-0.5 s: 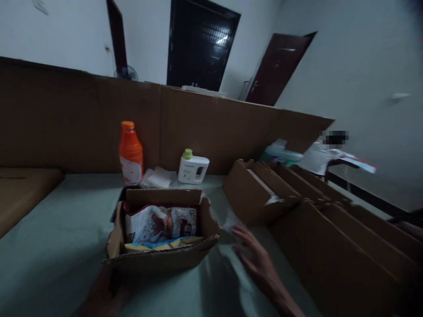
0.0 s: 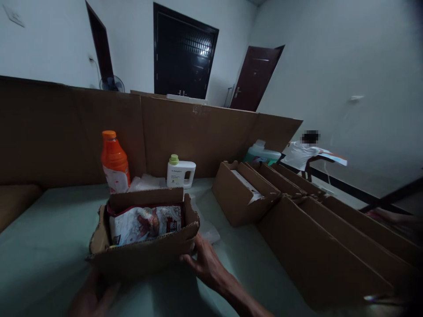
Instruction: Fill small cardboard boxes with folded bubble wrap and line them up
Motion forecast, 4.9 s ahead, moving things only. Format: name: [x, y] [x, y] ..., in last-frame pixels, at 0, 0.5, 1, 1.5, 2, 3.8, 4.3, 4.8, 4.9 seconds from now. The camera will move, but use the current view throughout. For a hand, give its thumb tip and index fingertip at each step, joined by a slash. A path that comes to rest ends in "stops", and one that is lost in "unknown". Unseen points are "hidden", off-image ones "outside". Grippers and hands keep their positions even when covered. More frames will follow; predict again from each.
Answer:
small cardboard box with snack packets: [145, 235] [157, 213] [155, 210] [157, 204] [157, 204] [149, 219] stops
strip of bubble wrap: [207, 229] [207, 229] [207, 229] [207, 229] [199, 221] [148, 278] [148, 278] [148, 282] [152, 274]
right hand: [181, 255]/[181, 237] [186, 233]/[182, 222] [183, 229]/[181, 222] [185, 228]/[183, 216] [211, 232]/[207, 231] unknown

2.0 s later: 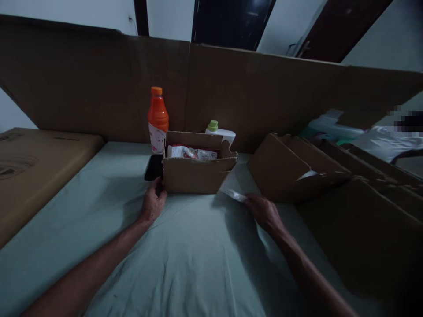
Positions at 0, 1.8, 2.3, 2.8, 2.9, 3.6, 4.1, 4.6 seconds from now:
strip of bubble wrap: [235, 188] [182, 223] [182, 223] [182, 225] [184, 222] [177, 207] [189, 255] [193, 282]

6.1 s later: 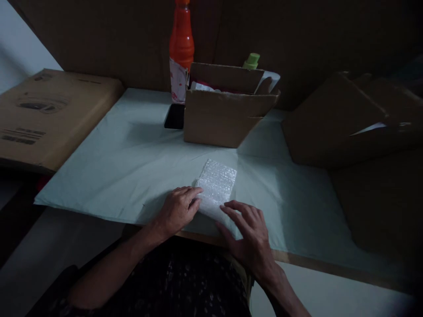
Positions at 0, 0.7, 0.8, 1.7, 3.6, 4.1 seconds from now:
small cardboard box with snack packets: [226, 107] [226, 107] [226, 107] [226, 107] [227, 109] [226, 139]
strip of bubble wrap: [215, 188] [213, 188] [213, 187] [210, 202] hidden outside
left hand: [198, 197]/[205, 191] [202, 190]/[206, 178] [203, 188]/[205, 177] [201, 197]/[200, 191] unknown
right hand: [221, 216]/[219, 205] [220, 211]/[219, 198] [219, 207]/[217, 197] [214, 210]/[212, 199] [262, 122]/[265, 114] [256, 168]/[259, 168]

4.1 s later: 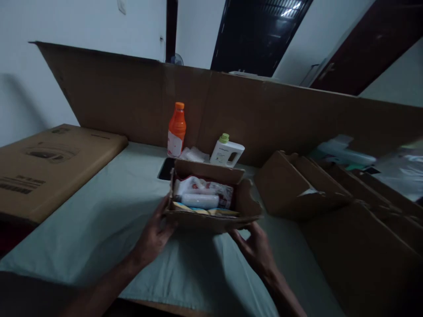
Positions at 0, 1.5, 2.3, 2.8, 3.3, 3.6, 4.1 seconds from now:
small cardboard box with snack packets: [210, 199] [378, 279] [372, 282] stops
strip of bubble wrap: [200, 201] [200, 201] [200, 201] [200, 201] [200, 201] [200, 201] [309, 258]
left hand: [183, 217]/[179, 195] [289, 291]/[295, 259] [229, 268]/[240, 266] [228, 267]/[237, 267] [277, 266]/[286, 268] [390, 261]/[412, 273] [339, 270]/[346, 269]
right hand: [236, 226]/[239, 225] outside outside [351, 257]/[343, 246] [338, 251]/[348, 259] outside outside

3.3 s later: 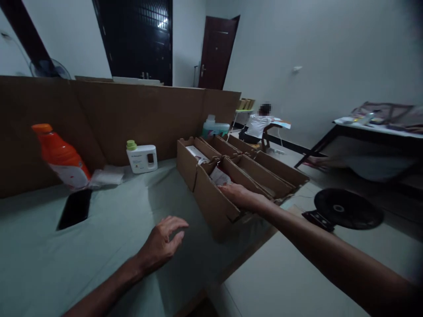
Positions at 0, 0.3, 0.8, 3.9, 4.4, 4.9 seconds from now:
bunch of bubble wrap pieces: hidden hidden hidden [228, 178] [227, 164] [209, 167]
left hand: [182, 231]/[190, 227] [223, 184]/[232, 184] [219, 203]/[225, 198] [222, 184]/[224, 174] [229, 173]/[223, 159] [209, 169]/[205, 162]
right hand: [216, 191]/[220, 193] [247, 176]/[247, 179] [257, 189]/[252, 190] unknown

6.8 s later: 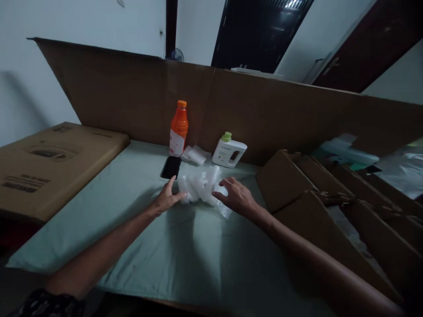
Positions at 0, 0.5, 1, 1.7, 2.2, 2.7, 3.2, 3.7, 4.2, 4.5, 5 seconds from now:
small cardboard box with snack packets: [334, 247] [334, 247] [334, 247] [334, 247] [334, 247] [334, 247] [334, 247] [334, 247] [334, 247] [331, 250] [295, 249]
bunch of bubble wrap pieces: [202, 188] [200, 176] [202, 156] stops
left hand: [187, 193]/[174, 177] [194, 192]/[192, 172] [199, 178]/[195, 162] [200, 175]/[199, 160] [186, 175]/[187, 169] [180, 167]/[171, 156] [199, 195]/[198, 184] [203, 193]/[200, 184] [201, 193]/[200, 184] [198, 192]/[199, 186] [180, 216]/[184, 201]
right hand: [214, 194]/[219, 189] [201, 193]/[198, 181] [207, 174]/[210, 166] [204, 173]/[202, 169] [200, 172]/[199, 168] [200, 173]/[199, 169] [201, 173]/[200, 169] [199, 173]/[199, 170] [208, 182]/[208, 176] [321, 238]/[341, 230] [291, 260]/[280, 257]

